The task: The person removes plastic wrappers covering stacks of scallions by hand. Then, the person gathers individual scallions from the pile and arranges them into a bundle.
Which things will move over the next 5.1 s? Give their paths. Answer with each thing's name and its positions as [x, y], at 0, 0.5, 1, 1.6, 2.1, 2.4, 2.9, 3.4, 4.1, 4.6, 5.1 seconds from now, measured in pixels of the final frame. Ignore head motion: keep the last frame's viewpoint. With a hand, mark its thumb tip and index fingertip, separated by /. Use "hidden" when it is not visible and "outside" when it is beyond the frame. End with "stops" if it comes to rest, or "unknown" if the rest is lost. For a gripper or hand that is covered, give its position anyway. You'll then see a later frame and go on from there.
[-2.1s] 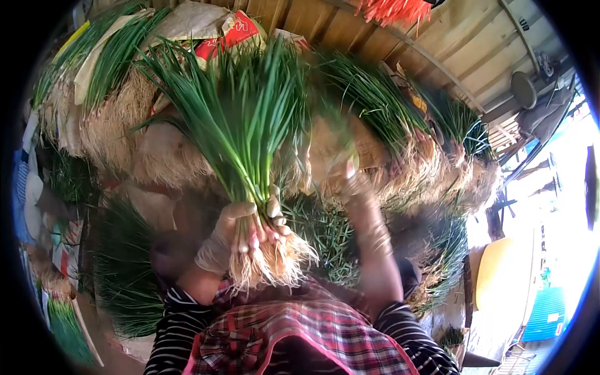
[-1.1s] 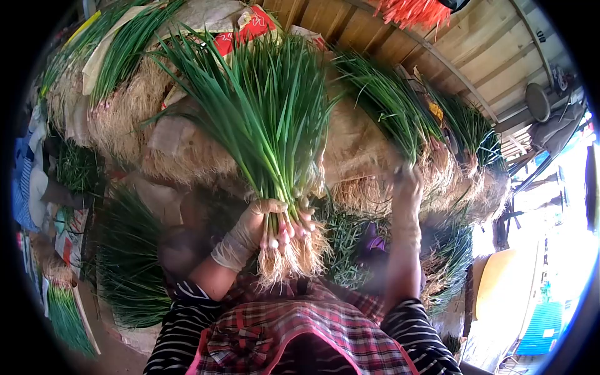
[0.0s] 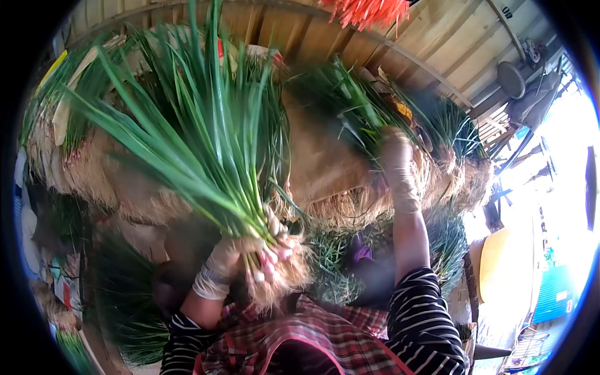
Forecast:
bundle of scallions: [234, 202] [242, 199] [239, 204] [230, 211] [240, 217] [222, 203] [227, 193] [222, 195] [235, 203] [242, 203] [245, 203]
left hand: [261, 246]/[270, 215] [254, 227]/[277, 210] [253, 230]/[271, 221] [234, 230]/[258, 223] [244, 249]/[275, 228] [223, 233]/[248, 207] [226, 217]/[252, 198] [213, 219]/[246, 197] [248, 227]/[269, 207] [253, 229]/[274, 214] [254, 232]/[276, 212]
right hand: [374, 145]/[372, 135] [338, 166]/[340, 166] [298, 225]/[299, 224] [263, 203]/[262, 184] [293, 216]/[294, 200] [333, 165]/[338, 159] [387, 145]/[389, 141] [394, 161]/[402, 146] [346, 177]/[348, 174] [286, 214]/[281, 205] [299, 163]/[294, 165]

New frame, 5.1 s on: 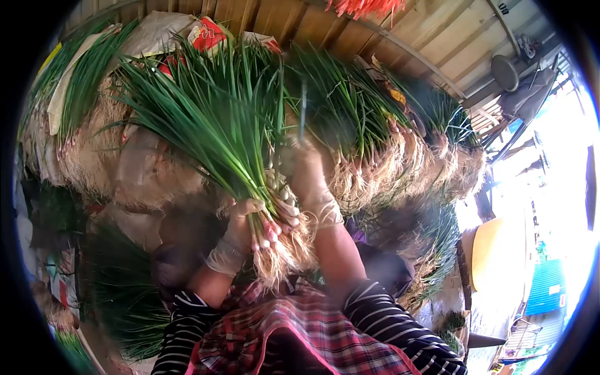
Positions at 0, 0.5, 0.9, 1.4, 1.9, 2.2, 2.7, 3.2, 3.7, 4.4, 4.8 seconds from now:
bundle of scallions: [246, 178] [249, 183] [250, 172] [252, 176] [256, 185] [253, 183] [260, 180] [259, 181] [243, 185] [240, 181] [229, 184]
left hand: [255, 208]/[276, 187] [266, 214]/[284, 199] [262, 193]/[283, 202] [257, 199]/[281, 200] [255, 209]/[287, 194] [256, 207]/[279, 193] [265, 204]/[290, 200] [264, 207]/[286, 200] [248, 211]/[274, 187] [246, 205]/[267, 195] [232, 216]/[258, 189]
right hand: [298, 141]/[293, 142] [339, 158]/[341, 155] [338, 158]/[338, 160] [295, 172]/[299, 143] [307, 191]/[304, 188] [326, 154]/[328, 152] [303, 199]/[301, 180] [295, 157]/[297, 151] [350, 133]/[350, 135] [304, 166]/[308, 165] [307, 253]/[304, 249]

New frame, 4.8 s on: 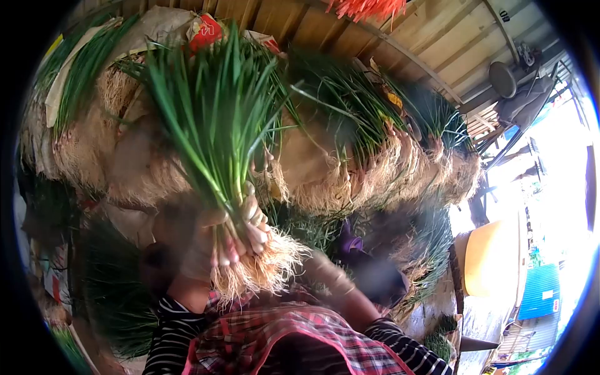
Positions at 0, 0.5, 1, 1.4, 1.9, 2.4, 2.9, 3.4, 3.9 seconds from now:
bundle of scallions: [223, 183] [203, 166] [211, 171] [201, 178] [201, 177] [239, 182] [233, 186] [229, 193] [255, 202]
left hand: [225, 215]/[251, 189] [215, 194]/[233, 169] [219, 195]/[237, 170] [199, 198]/[226, 175] [207, 204]/[234, 175] [245, 214]/[269, 207] [239, 222]/[263, 211] [239, 226]/[262, 213] [260, 221]/[290, 206]
right hand: [300, 254]/[297, 250] [326, 172]/[329, 173] [342, 178]/[342, 179] [313, 194]/[312, 190] [323, 144]/[327, 151] [295, 213]/[279, 207] [299, 182]/[291, 176] [273, 178]/[270, 172] [299, 183]/[302, 158]

